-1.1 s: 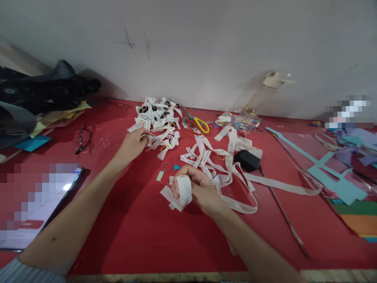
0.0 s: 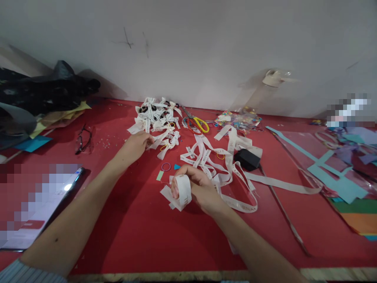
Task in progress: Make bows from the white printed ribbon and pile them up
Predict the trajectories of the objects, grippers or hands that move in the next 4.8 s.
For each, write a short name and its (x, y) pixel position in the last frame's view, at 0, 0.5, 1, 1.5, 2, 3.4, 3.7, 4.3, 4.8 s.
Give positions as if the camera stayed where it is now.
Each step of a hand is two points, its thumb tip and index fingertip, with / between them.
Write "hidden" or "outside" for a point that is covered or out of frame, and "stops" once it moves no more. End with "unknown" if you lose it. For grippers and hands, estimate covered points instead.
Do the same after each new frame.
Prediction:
white ribbon bow: (160, 138) (160, 138) (160, 138) (160, 138) (160, 138) (160, 138) (160, 138) (158, 140) (153, 142)
left hand: (146, 141)/(152, 144) (146, 142)/(150, 144) (148, 143)/(145, 141) (150, 142)/(145, 138) (146, 141)/(144, 140) (145, 139)/(145, 137) (144, 144)/(147, 142) (146, 140)/(149, 143) (152, 142)/(153, 144)

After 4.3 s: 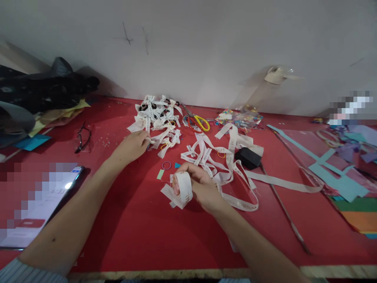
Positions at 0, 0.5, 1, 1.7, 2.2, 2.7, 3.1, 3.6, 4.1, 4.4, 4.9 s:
white ribbon bow: (158, 138) (153, 140) (150, 141) (148, 142) (148, 144) (154, 138) (158, 137) (158, 133) (159, 136) stops
left hand: (146, 139)/(149, 142) (152, 141)/(153, 143) (151, 141)/(152, 145) (156, 144)/(146, 137) (160, 147)/(143, 148) (145, 141)/(149, 140) (152, 140)/(149, 146) (152, 137)/(154, 142) (154, 140)/(153, 144) (154, 139)/(146, 148) (147, 135)/(148, 139)

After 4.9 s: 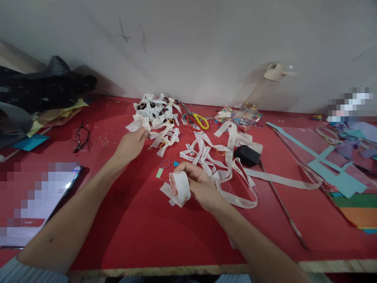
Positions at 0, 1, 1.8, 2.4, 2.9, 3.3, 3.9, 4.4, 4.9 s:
white printed ribbon strip: (181, 187) (185, 173) (193, 167) (206, 181) (181, 186) (157, 157) (167, 170) (167, 180) (162, 166)
left hand: (146, 134)/(147, 138) (190, 188)/(192, 198) (188, 177)/(193, 187) (198, 195)/(196, 205) (196, 208)/(198, 228) (170, 151)/(175, 158) (188, 172)/(189, 184) (184, 190)/(187, 202) (171, 159)/(175, 170)
right hand: (175, 174)/(176, 179) (196, 156)/(191, 153) (209, 157)/(204, 154) (219, 175)/(216, 181) (195, 157)/(185, 156) (171, 175)/(170, 167) (179, 180)/(172, 160) (176, 164)/(172, 165) (168, 178)/(168, 185)

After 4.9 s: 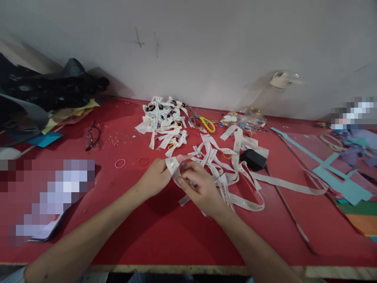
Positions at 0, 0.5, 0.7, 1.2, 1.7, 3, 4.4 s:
white printed ribbon strip: (173, 166) (179, 175) (183, 178) (174, 167) (183, 176) (176, 166) (179, 171)
left hand: (183, 159)/(185, 171) (187, 171)/(189, 180) (189, 188)/(188, 192) (182, 157)/(195, 170) (189, 174)/(197, 160) (175, 170)/(183, 157) (176, 171)/(177, 178)
right hand: (180, 178)/(180, 185) (185, 186)/(172, 186) (193, 175)/(179, 167) (186, 172)/(183, 174) (181, 188)/(182, 179) (181, 176)/(189, 157) (186, 173)/(186, 170)

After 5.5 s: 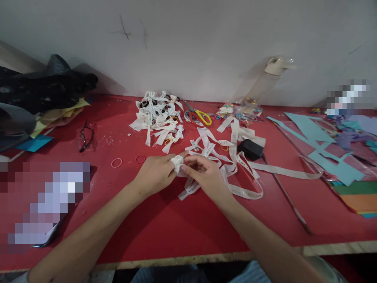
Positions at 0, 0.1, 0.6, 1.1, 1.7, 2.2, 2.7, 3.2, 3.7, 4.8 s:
white printed ribbon strip: (177, 164) (178, 164) (178, 168) (182, 164) (181, 165) (179, 164) (176, 170) (176, 169) (175, 171) (175, 161)
left hand: (175, 167)/(185, 156) (174, 167)/(185, 157) (173, 172)/(173, 177) (177, 164)/(176, 167) (176, 166)/(179, 173) (177, 164)/(179, 171) (177, 173)/(178, 177) (178, 175)/(183, 179) (181, 178)/(177, 183) (181, 157)/(184, 161)
right hand: (182, 167)/(182, 163) (181, 168)/(181, 165) (181, 170)/(185, 171) (185, 165)/(189, 169) (184, 166)/(185, 168) (181, 168)/(184, 173) (185, 166)/(184, 164) (184, 166)/(183, 165) (185, 168)/(185, 165) (171, 176)/(179, 169)

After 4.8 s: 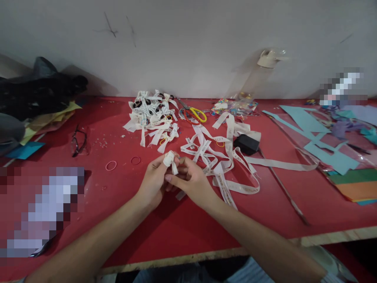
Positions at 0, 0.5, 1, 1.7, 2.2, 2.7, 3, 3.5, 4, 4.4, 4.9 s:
white printed ribbon strip: (170, 160) (172, 161) (171, 162) (171, 162) (173, 162) (163, 169) (167, 163) (170, 162) (171, 164) stops
left hand: (175, 156)/(179, 160) (180, 161)/(184, 160) (177, 167)/(183, 157) (177, 166)/(182, 162) (179, 166)/(178, 169) (177, 176)/(182, 164) (175, 157)/(183, 157) (176, 157)/(181, 164) (179, 158)/(182, 164) (180, 157)/(184, 157) (178, 155)/(186, 154)
right hand: (166, 176)/(174, 169) (175, 168)/(178, 167) (182, 159)/(181, 172) (179, 166)/(179, 165) (188, 155)/(186, 168) (188, 173)/(187, 188) (169, 173)/(170, 185) (175, 168)/(171, 168) (175, 170)/(173, 171) (175, 169)/(173, 172) (177, 167)/(178, 163)

